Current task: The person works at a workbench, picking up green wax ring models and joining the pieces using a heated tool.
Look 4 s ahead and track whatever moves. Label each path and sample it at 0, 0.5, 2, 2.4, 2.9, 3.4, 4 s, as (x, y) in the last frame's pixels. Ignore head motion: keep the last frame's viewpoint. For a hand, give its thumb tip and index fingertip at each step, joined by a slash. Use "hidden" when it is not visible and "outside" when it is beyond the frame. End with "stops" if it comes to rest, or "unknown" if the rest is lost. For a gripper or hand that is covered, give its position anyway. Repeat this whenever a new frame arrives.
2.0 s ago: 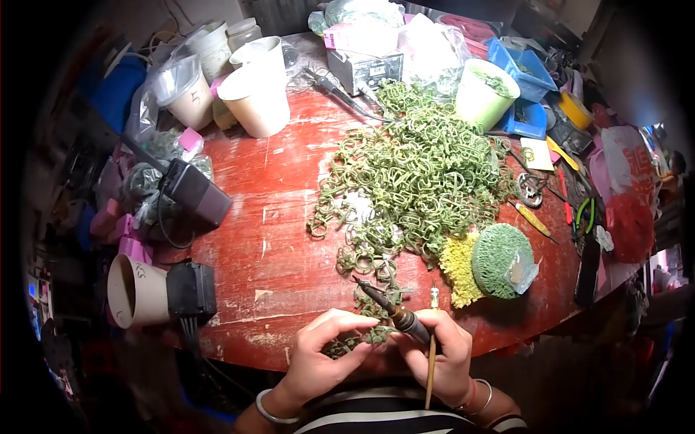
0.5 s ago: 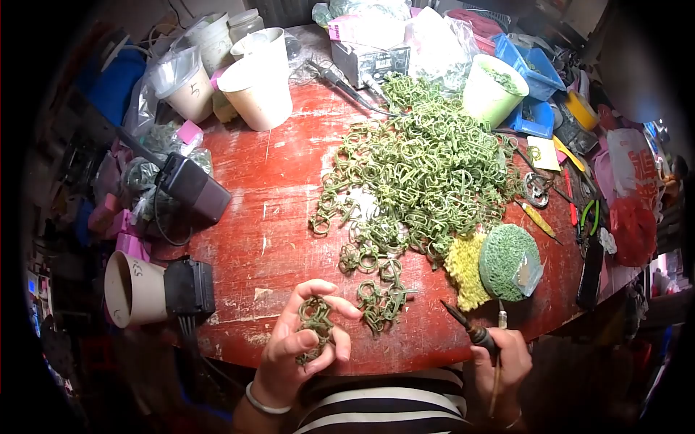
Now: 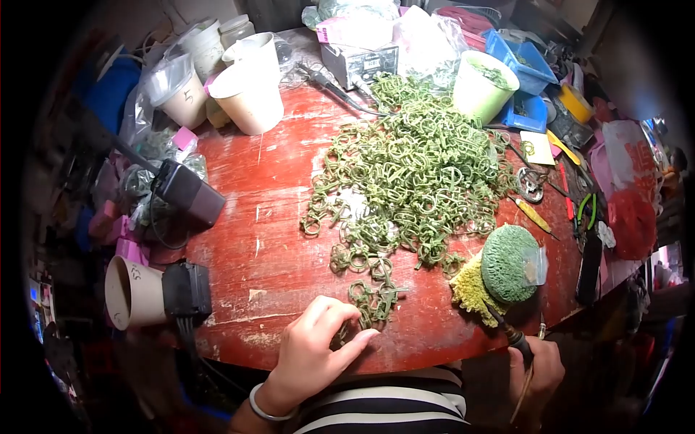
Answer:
soldering iron: (514, 336) (472, 328) (392, 318) (402, 314) (408, 315) (398, 312) (398, 311)
thin wooden-handled tool: (529, 376) (493, 366) (433, 356) (442, 355) (445, 354) (438, 354) (437, 353)
bunch of green wax rings: (341, 334) (322, 331) (355, 355) (334, 343) stops
green wax ring model: hidden (352, 318) (373, 325) (377, 333) stops
yellow knobbly pad: (474, 290) (465, 276) stops
left hand: (370, 332)/(357, 316) (339, 326)/(332, 312) (373, 345)/(366, 334) (360, 338)/(356, 317) (366, 346)/(369, 324) stops
right hand: (510, 348)/(522, 340) (467, 342)/(483, 328) (391, 340)/(405, 319) (394, 334)/(413, 316) (394, 337)/(411, 318) stops

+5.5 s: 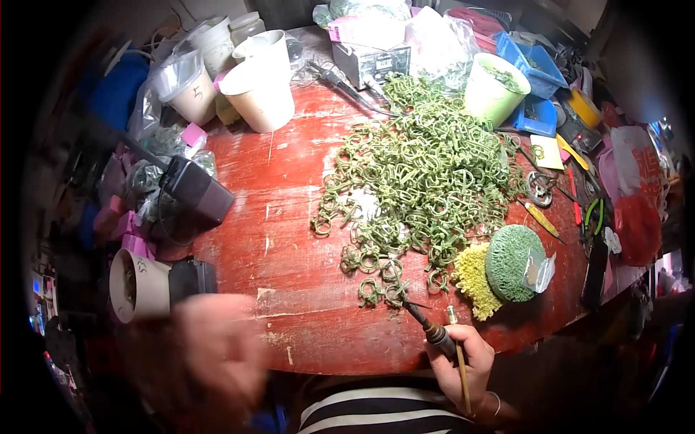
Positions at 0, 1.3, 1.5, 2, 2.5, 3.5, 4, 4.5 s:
soldering iron: (433, 332) (411, 330) (413, 330) (421, 334) (431, 353) stops
thin wooden-handled tool: (462, 363) (446, 362) (447, 362) (453, 363) (459, 377) stops
green wax ring model: (370, 293) (389, 338) (391, 340) (386, 338) (382, 331) stops
left hand: (232, 318)/(228, 301) (390, 353)/(390, 323) (392, 355)/(391, 326) (387, 348)/(383, 325) (384, 342)/(374, 320) stops
right hand: (426, 346)/(438, 335) (408, 347)/(420, 330) (414, 348)/(422, 330) (420, 347)/(430, 332) (425, 365)/(441, 350) stops

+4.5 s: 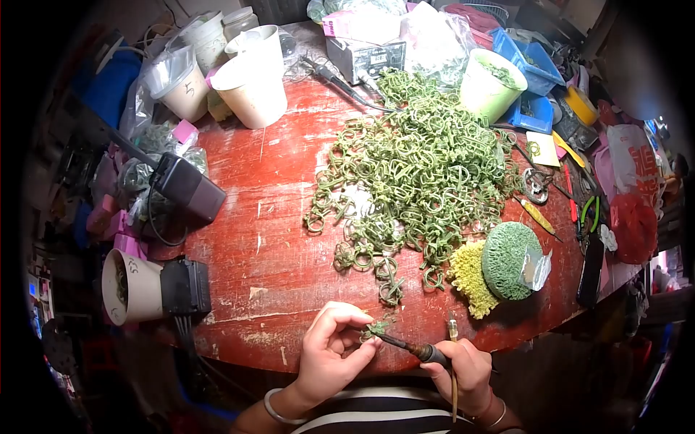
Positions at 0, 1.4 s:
soldering iron: (422, 352) (475, 337)
thin wooden-handled tool: (454, 376) (496, 367)
right hand: (418, 364)/(435, 351) (467, 346)/(484, 335)

